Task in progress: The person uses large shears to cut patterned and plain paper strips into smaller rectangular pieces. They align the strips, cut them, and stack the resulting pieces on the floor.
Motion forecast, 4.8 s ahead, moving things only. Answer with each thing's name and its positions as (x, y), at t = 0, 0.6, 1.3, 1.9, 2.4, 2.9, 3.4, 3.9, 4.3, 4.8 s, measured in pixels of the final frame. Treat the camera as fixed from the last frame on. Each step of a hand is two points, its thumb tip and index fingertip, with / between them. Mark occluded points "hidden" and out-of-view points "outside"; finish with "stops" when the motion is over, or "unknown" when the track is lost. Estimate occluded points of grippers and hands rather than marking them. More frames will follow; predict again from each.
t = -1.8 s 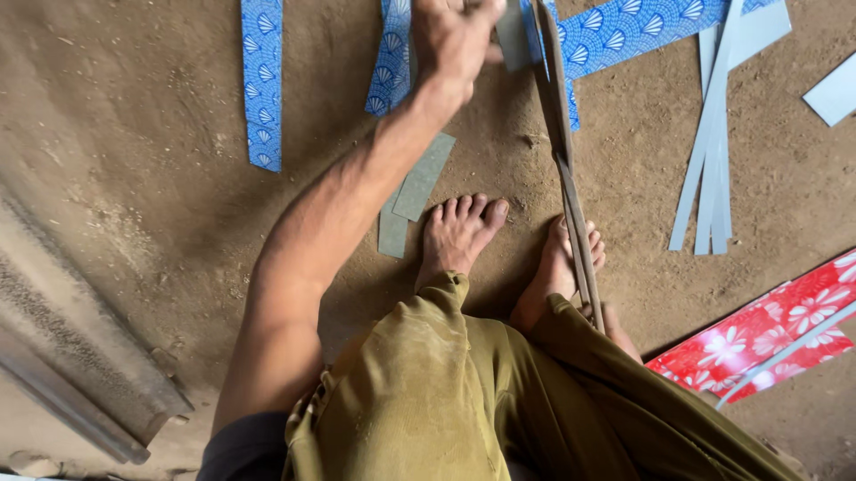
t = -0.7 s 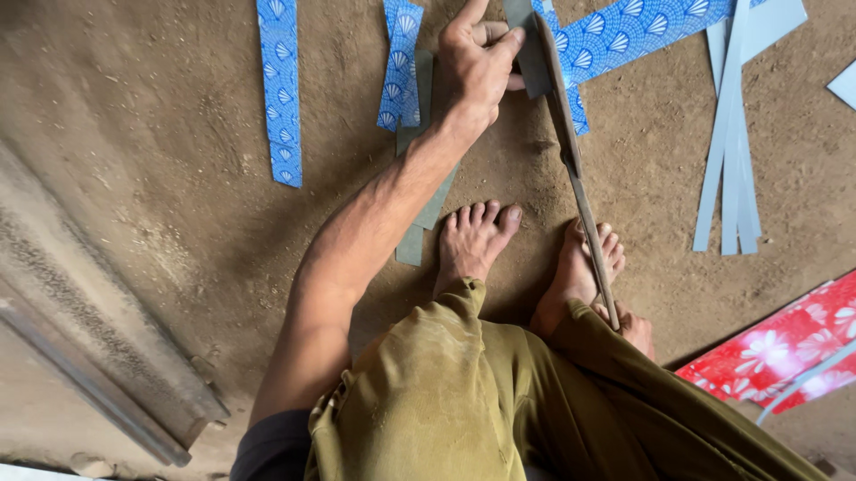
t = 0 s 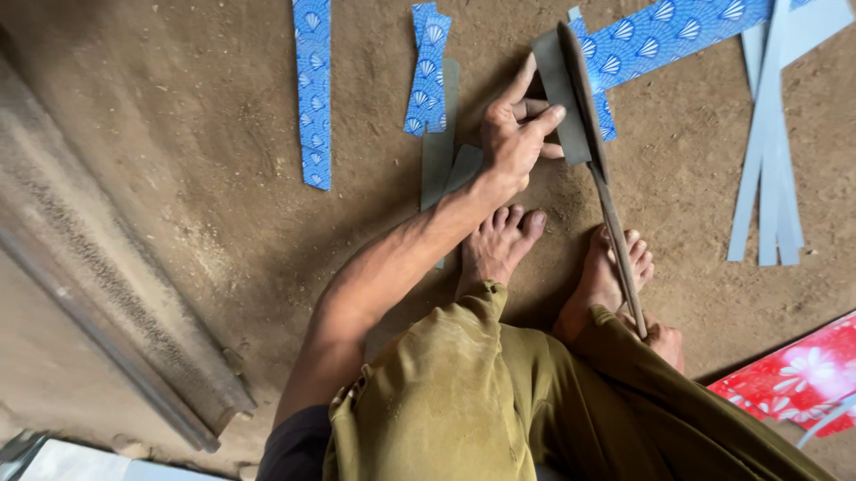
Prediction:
large metal shears: (598, 174) (588, 176) (588, 176) (588, 176) (588, 176) (588, 176) (588, 176) (563, 165) (595, 197) (599, 174)
dark grey template strip: (560, 99) (435, 69) (461, 68) (623, 190) (658, 214) (672, 215) (671, 215) (545, 51) (487, 47) (517, 86)
long blue patterned strip: (675, 29) (675, 29) (786, 93) (801, 156) (801, 171) (789, 188) (784, 194) (662, 52) (593, 33) (680, 41)
left hand: (556, 114)/(532, 58) (435, 101)/(416, 65) (459, 97)/(453, 79) (625, 187)/(647, 150) (655, 205)/(693, 157) (662, 209)/(708, 153) (662, 213)/(703, 161) (544, 62)/(602, 24) (483, 44)/(536, 4) (513, 81)/(562, 41)
right hand: (621, 324)/(634, 328) (644, 137)/(656, 89) (702, 151)/(703, 134) (639, 242)/(665, 214) (622, 266)/(694, 225) (617, 263)/(687, 232) (611, 260)/(680, 232) (630, 334)/(647, 328) (632, 358)/(632, 352) (635, 357)/(630, 350)

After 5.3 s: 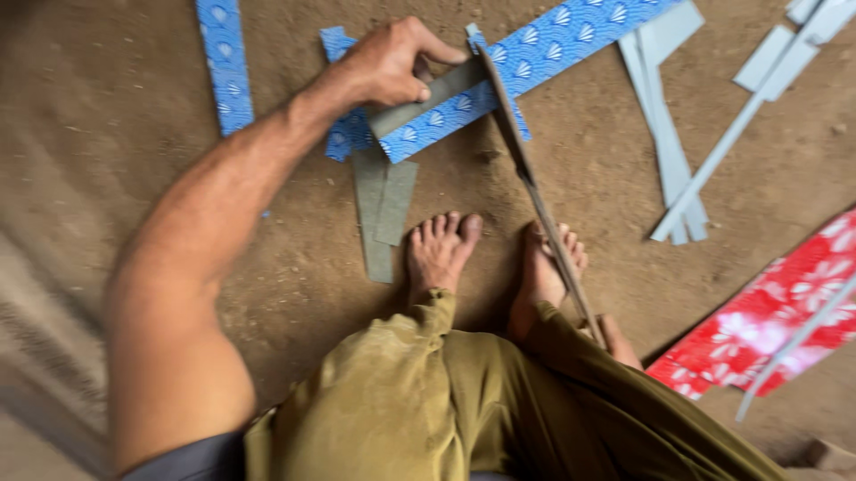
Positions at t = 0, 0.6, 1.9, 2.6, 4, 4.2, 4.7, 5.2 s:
large metal shears: (524, 175) (506, 200) (506, 169) (523, 171) (521, 176) (516, 179) (500, 172) (500, 172)
dark grey template strip: (431, 96) (403, 104) (418, 19) (453, 47) (480, 115) (428, 111) (342, 84) (418, 145)
long blue patterned strip: (542, 51) (568, 26) stops
short blue patterned piece: hidden (431, 120) (448, 15) (475, 31) (505, 98) (505, 98) (504, 96) (517, 150)
left hand: (422, 92)/(462, 54) (403, 108)/(425, 58) (419, 36)/outside (445, 44)/outside (476, 121)/(445, 67) (424, 115)/(413, 85) (350, 115)/(326, 79) (409, 142)/(406, 129)
right hand: (585, 334)/(583, 332) (560, 327)/(574, 310) (555, 290)/(591, 257) (571, 331)/(575, 313) (562, 311)/(569, 311) (561, 312)/(576, 312) (513, 132)/(538, 97) (526, 186)/(523, 172)

